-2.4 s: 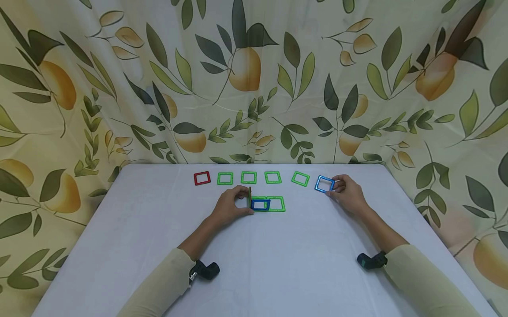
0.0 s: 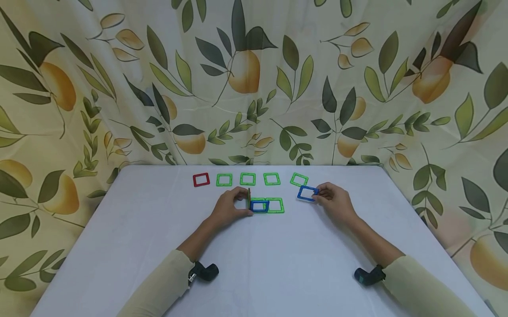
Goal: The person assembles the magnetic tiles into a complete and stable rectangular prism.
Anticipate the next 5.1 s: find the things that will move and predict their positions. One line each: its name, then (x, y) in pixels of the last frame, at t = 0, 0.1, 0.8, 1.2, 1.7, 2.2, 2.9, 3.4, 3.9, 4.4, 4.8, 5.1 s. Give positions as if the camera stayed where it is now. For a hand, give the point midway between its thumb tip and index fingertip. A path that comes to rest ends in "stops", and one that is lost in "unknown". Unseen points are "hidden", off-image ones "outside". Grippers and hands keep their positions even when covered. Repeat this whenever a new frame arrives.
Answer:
blue square magnetic tile: (307, 194) (306, 195) (297, 197) (293, 199) (287, 202) (281, 205) (277, 206) (276, 206) (278, 206) (277, 207) (277, 211) (270, 217)
right hand: (323, 194) (322, 195) (313, 198) (307, 199) (301, 202) (296, 205) (293, 206) (292, 206) (290, 208) (288, 212) (284, 217) (279, 222)

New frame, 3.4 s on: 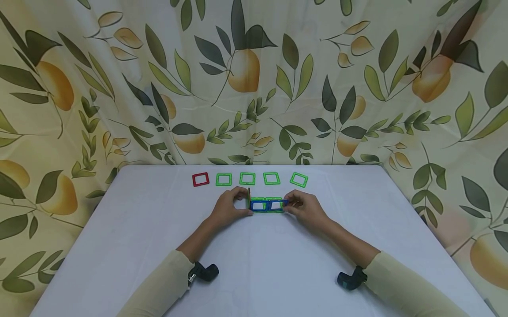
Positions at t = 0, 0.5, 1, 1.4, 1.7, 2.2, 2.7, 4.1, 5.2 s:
blue square magnetic tile: (276, 205) (277, 205) (277, 207) (277, 211) (270, 216) (256, 218) stops
right hand: (292, 206) (290, 208) (288, 212) (284, 217) (278, 222) (269, 228) (269, 225) (309, 179) (315, 182)

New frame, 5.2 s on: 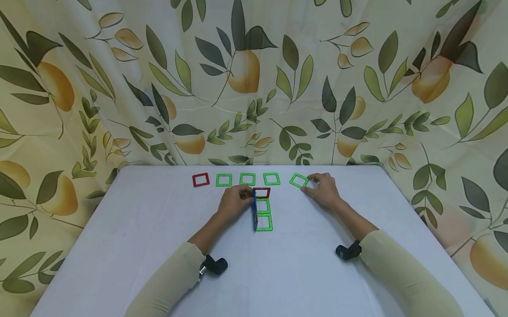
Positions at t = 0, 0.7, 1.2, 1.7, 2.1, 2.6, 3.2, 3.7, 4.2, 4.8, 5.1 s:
green square magnetic tile: (299, 181) (297, 183) (296, 183) (294, 186) (291, 190) (285, 195) (278, 199) (273, 200) stops
right hand: (315, 183) (313, 185) (311, 186) (305, 191) (302, 197) (296, 203) (289, 207) (282, 208) stops

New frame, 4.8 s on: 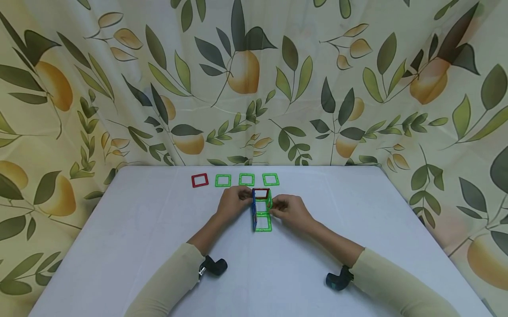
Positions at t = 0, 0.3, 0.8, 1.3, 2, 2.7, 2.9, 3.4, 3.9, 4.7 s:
right hand: (278, 209) (279, 209) (286, 200) (289, 189) (287, 181) (284, 180) (284, 181) (288, 182) (294, 182) (295, 186)

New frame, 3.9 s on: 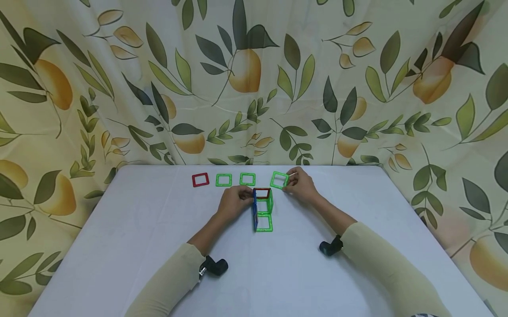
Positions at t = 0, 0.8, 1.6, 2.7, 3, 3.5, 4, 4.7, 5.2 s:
green square magnetic tile: (279, 180) (281, 183) (283, 193) (281, 209) (278, 213) (274, 218) (272, 219) (272, 220) (269, 223)
right hand: (295, 182) (296, 186) (296, 200) (291, 218) (288, 223) (283, 226) (281, 227) (291, 215) (292, 197)

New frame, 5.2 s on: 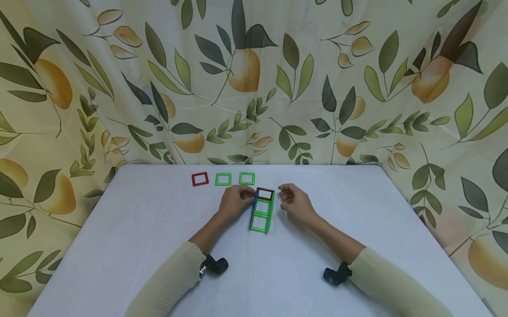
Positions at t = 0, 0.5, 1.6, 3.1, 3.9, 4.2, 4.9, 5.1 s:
blue square magnetic tile: (252, 217) (252, 218) (249, 213) (251, 206) (253, 199) stops
green square magnetic tile: (271, 203) (272, 203) (274, 211) (273, 218) (272, 212) stops
green square magnetic tile: (268, 222) (269, 222) (262, 224) (254, 221) (254, 213) stops
red square magnetic tile: (200, 179) (200, 179) (197, 181) (199, 181) (219, 193) (226, 194) (241, 199) (243, 201)
left hand: (264, 195) (243, 183) (211, 180) (211, 182) (230, 190) (236, 193) (251, 198) (253, 199)
right hand: (291, 197) (287, 196) (294, 207) (289, 211) (289, 206) stops

